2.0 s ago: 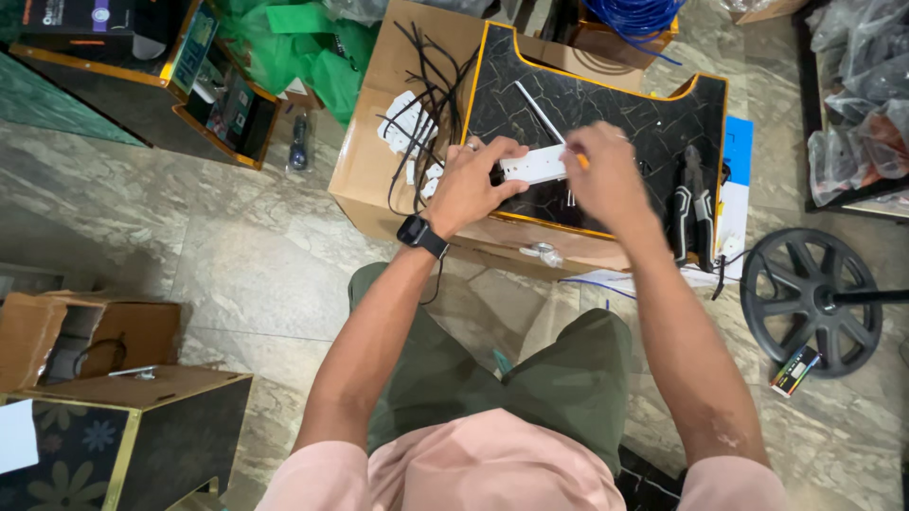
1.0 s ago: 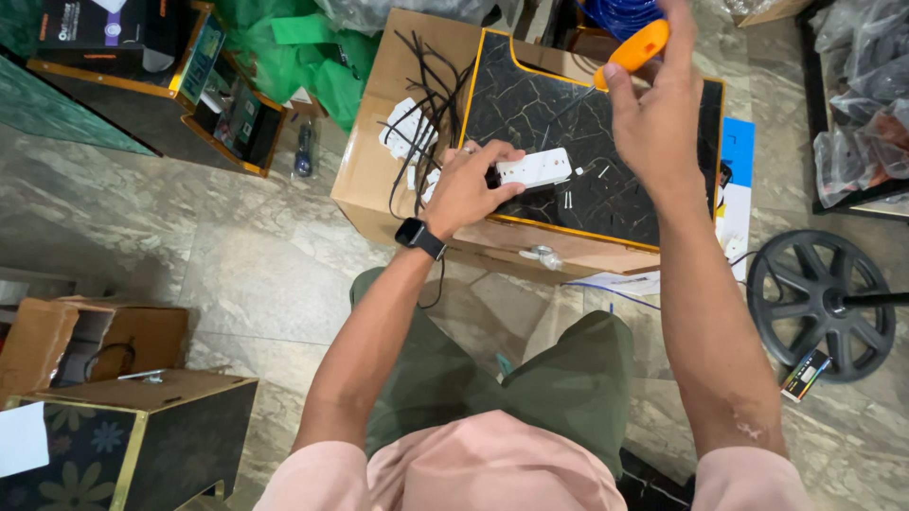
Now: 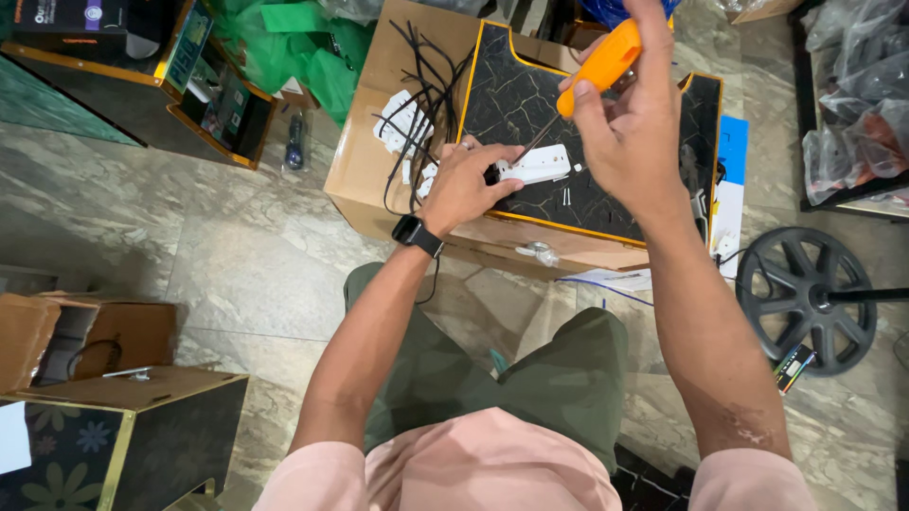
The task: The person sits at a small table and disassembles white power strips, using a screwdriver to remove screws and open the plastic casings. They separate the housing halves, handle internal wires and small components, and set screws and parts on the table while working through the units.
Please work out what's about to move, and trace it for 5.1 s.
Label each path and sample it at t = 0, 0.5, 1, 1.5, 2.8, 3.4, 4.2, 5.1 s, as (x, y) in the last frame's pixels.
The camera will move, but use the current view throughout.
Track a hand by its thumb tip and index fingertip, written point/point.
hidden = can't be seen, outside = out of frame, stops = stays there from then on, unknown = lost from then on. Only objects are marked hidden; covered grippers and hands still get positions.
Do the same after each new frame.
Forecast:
orange-handled screwdriver: (574, 97) (566, 103) (560, 94) (558, 99) (556, 90) (557, 98) (564, 101) (556, 101)
left hand: (518, 188)/(520, 156) (518, 189)/(518, 161) (517, 192)/(518, 159) (496, 189)/(510, 155) (506, 186)/(507, 162) stops
right hand: (584, 86)/(634, 14) (577, 95)/(617, 22) (544, 97)/(601, 29) (558, 51)/(598, 34) (565, 55)/(602, 30) (565, 52)/(605, 38) (565, 49)/(614, 36) (580, 76)/(602, 42)

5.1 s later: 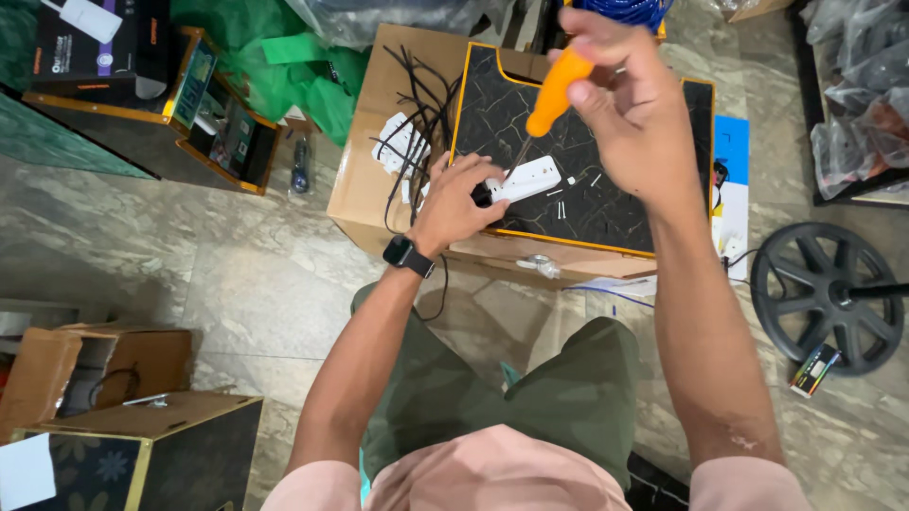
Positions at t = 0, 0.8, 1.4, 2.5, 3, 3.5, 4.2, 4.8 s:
orange-handled screwdriver: (543, 118) (533, 118) (533, 118) (533, 120) (527, 130) (554, 110) (593, 100) (586, 94)
left hand: (504, 206)/(500, 178) (502, 207)/(500, 182) (501, 208)/(499, 185) (501, 207)/(497, 182) (501, 209)/(498, 184) (503, 208)/(499, 182) (527, 181)/(525, 133) (531, 183)/(527, 134)
right hand: (565, 93)/(584, 59) (527, 90)/(565, 63) (551, 94)/(570, 61) (537, 98)/(570, 63) (533, 107)/(559, 77) (553, 111)/(601, 33) (588, 102)/(643, 41) (582, 102)/(630, 38)

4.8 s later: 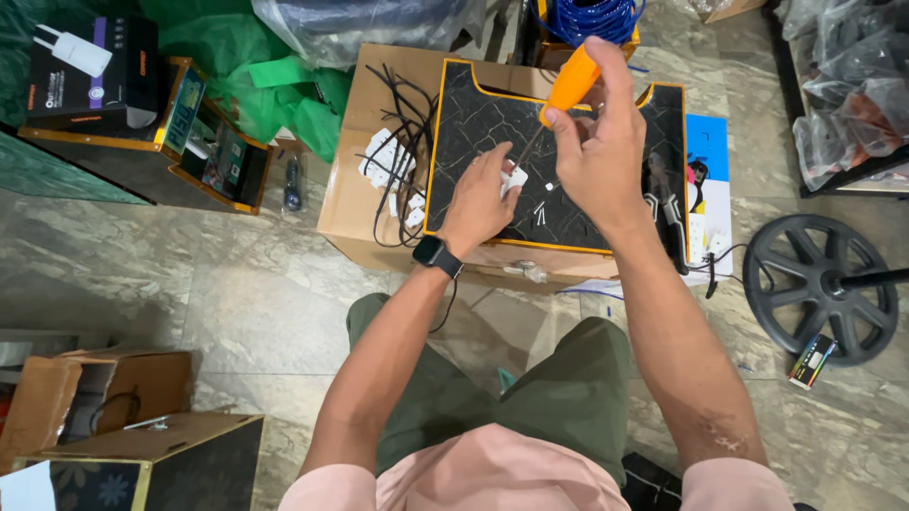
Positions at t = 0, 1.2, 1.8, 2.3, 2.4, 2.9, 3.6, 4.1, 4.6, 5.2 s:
orange-handled screwdriver: (557, 104) (557, 109) (536, 115) (559, 114) (544, 100) (552, 106) (548, 106) (536, 102) (550, 111) (544, 107)
left hand: (515, 191)/(509, 143) (515, 191)/(512, 156) stops
right hand: (555, 111)/(593, 49) (551, 115)/(595, 57) (546, 92)/(560, 54) (558, 60)/(596, 48) (565, 66)/(581, 33) (556, 50)/(591, 33) (549, 64)/(579, 40) (552, 60)/(563, 40) (549, 65)/(581, 49) (553, 61)/(582, 48)

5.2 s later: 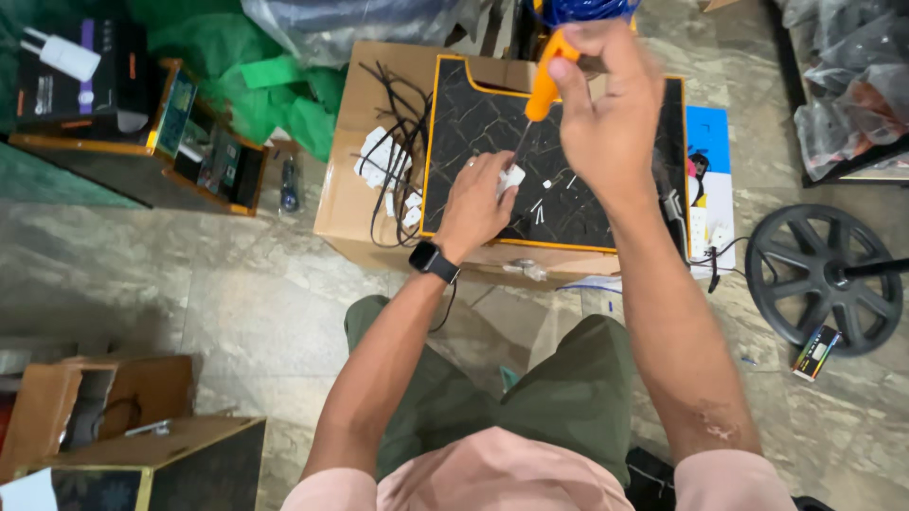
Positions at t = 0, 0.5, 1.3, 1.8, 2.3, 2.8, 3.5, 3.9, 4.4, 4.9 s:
orange-handled screwdriver: (540, 104) (538, 104) (543, 100) (547, 107) (541, 108) (622, 173) (617, 213) stops
white power strip: (510, 177) (509, 178) (508, 177) (508, 179) (507, 177) (501, 173) (474, 169) (475, 151) (366, 77) (493, 202)
black power cord: (452, 299) (452, 299) (452, 299) (452, 299) (452, 299) (452, 299) (464, 298) (464, 288) (471, 245) (559, 255)
left hand: (511, 190)/(511, 157) (511, 189)/(511, 156) (510, 188)/(508, 155) (508, 190)/(508, 156) (509, 190)/(506, 154) (504, 184)/(502, 148) (486, 194)/(483, 158) (480, 171)/(457, 128) (384, 90)/(340, 58) (477, 155)/(503, 175)
right hand: (549, 56)/(578, 42) (526, 62)/(563, 39) (542, 77)/(563, 42) (539, 65)/(567, 31) (513, 66)/(550, 32) (567, 125)/(585, 81) (578, 220)/(558, 210) (561, 206)/(551, 184) (532, 234)/(530, 245) (506, 161)/(508, 171)

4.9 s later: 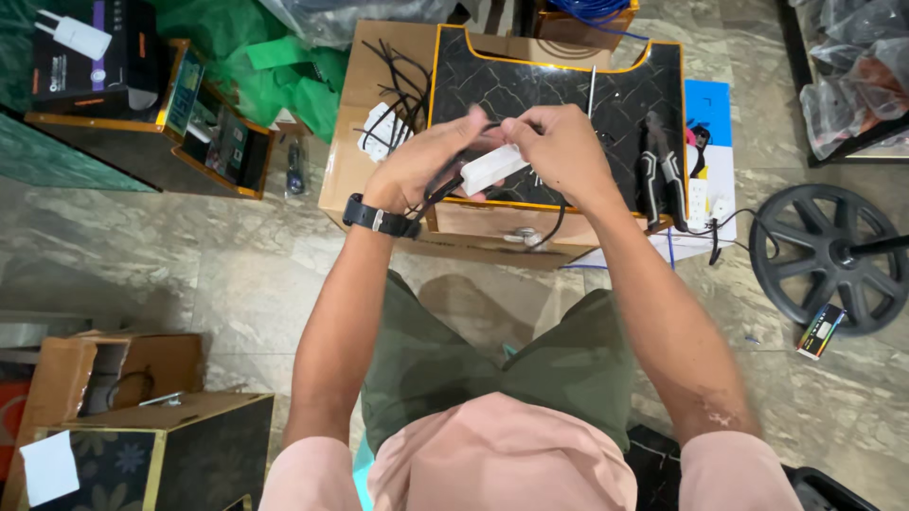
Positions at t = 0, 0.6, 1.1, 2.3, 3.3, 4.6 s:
white power strip: (493, 168) (362, 77) (406, 94) (337, 206) (418, 254) (418, 254)
black power cord: (558, 220) (612, 191) (484, 122) (462, 141) (457, 168) (476, 159)
left hand: (477, 121)/(503, 142) (343, 62)/(379, 55) (429, 76)/(436, 75) (453, 118)/(459, 123) (403, 186)/(399, 187) (483, 92)/(490, 73)
right hand: (506, 128)/(508, 140) (563, 122)/(561, 140) (513, 147)/(509, 155) (493, 110)/(485, 111) (483, 135)/(478, 130) (487, 112)/(501, 111)

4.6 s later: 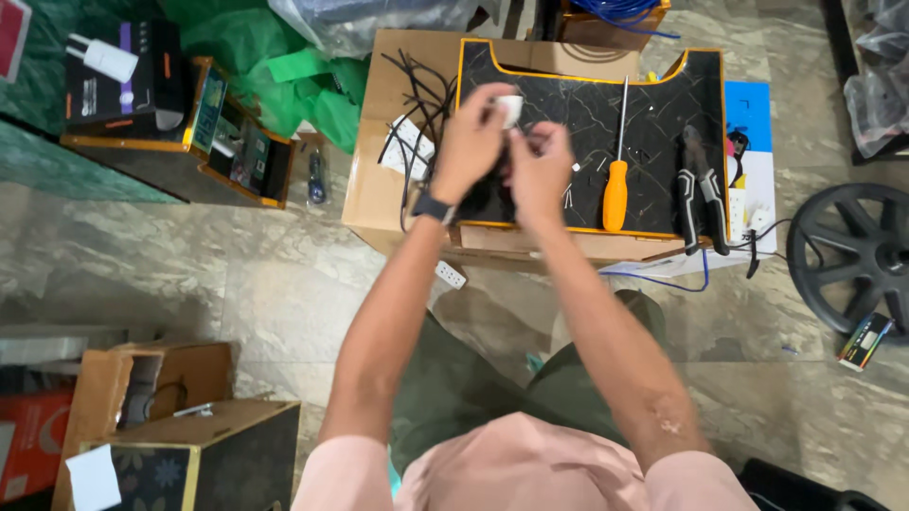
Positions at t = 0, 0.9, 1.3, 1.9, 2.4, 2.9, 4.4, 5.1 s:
black power cord: (500, 173) (452, 173) (464, 195) (463, 196) (464, 198) (465, 196) (463, 190) (457, 191)
small white plug: (507, 109) (547, 135) (553, 139) (543, 141) (542, 144) (544, 144) (553, 135) (551, 134)
black and grey pliers: (697, 183) (697, 183) (683, 178) (628, 160) (617, 166) (614, 167) (608, 179) (589, 172)
left hand: (506, 104)/(513, 84) (540, 117)/(549, 108) (561, 145)/(563, 125) (555, 140)/(558, 128) (557, 145)/(558, 134) (555, 153)/(557, 141) (553, 156)/(551, 150) (531, 126)/(539, 129)
right hand: (511, 124)/(525, 123) (599, 170)/(619, 161) (675, 202)/(697, 195) (639, 197)/(637, 173) (623, 198)/(627, 177) (621, 196)/(634, 180) (601, 208)/(636, 212) (593, 202)/(610, 190)

